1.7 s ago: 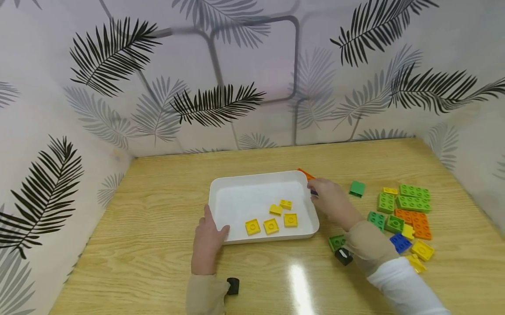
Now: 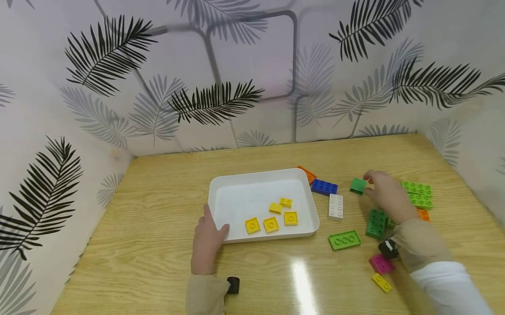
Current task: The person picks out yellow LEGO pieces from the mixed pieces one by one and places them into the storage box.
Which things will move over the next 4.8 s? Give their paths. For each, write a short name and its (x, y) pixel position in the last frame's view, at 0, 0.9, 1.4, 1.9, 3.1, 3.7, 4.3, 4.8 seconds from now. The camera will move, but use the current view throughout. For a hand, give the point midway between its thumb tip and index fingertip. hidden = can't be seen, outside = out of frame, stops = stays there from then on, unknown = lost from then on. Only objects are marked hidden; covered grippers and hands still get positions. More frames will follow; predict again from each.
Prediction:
small yellow two-stud brick: (391, 187) (391, 187) (391, 187) (391, 187) (382, 180) (352, 175) (311, 188) (297, 203)
right hand: (356, 182) (380, 180) (390, 180) (384, 184) (372, 180) (345, 175) (308, 187) (295, 198)

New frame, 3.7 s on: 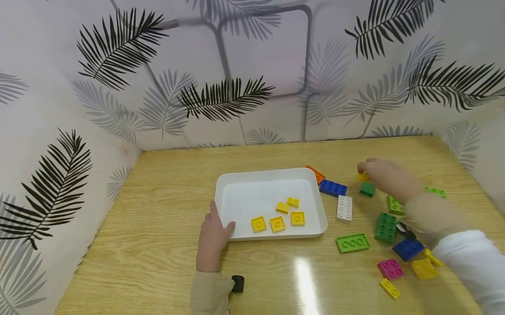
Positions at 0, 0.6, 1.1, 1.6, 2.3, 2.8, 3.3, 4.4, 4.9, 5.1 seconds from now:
small yellow two-stud brick: (363, 177) (320, 188) (305, 203) stops
right hand: (355, 177) (317, 187) (303, 198) (302, 201) (310, 201) (324, 208) (340, 218) (365, 248) (372, 263) (376, 270)

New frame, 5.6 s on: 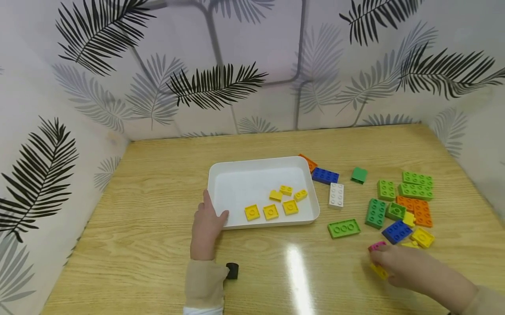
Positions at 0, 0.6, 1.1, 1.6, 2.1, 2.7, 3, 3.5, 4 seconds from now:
flat narrow yellow piece: (380, 271) (373, 271) (368, 270) (350, 249) (327, 230) (312, 215) (305, 208) stops
right hand: (372, 266) (362, 266) (356, 263) (339, 241) (320, 222) (306, 208) (302, 204) (298, 203) (296, 203)

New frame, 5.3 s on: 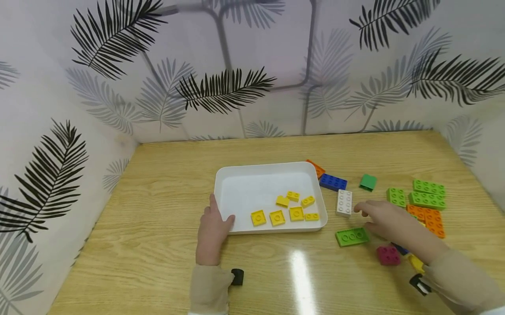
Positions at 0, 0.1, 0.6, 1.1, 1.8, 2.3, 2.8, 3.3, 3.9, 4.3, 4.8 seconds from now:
irregular-shaped yellow piece: (417, 263) (417, 263) (417, 263) (417, 263) (423, 265) (424, 258) (401, 237) (354, 216) (323, 204) (315, 198) (309, 191)
right hand: (352, 214) (359, 216) (388, 233) (402, 248) (401, 261) (403, 252) (383, 234) (342, 213) (315, 204) (309, 198) (303, 193)

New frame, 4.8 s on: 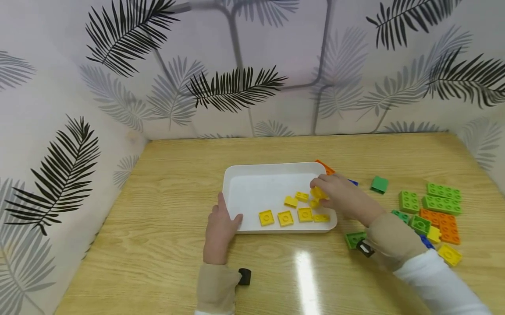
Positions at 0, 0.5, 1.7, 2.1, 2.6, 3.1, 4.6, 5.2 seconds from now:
right hand: (312, 194) (309, 190) (311, 188) (321, 185) (333, 188) (350, 197) (403, 221) (427, 243)

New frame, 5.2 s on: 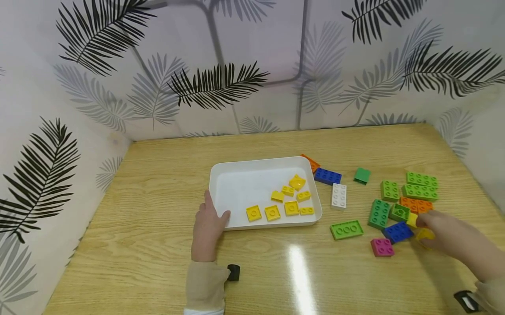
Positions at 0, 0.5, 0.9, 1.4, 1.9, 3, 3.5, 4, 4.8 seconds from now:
large yellow rectangular brick: (425, 237) (425, 239) (423, 239) (420, 235) (415, 230) (351, 201) (330, 195) (306, 192) (279, 193)
right hand: (407, 230) (404, 235) (404, 235) (402, 233) (398, 228) (338, 202) (320, 197) (299, 196) (275, 196)

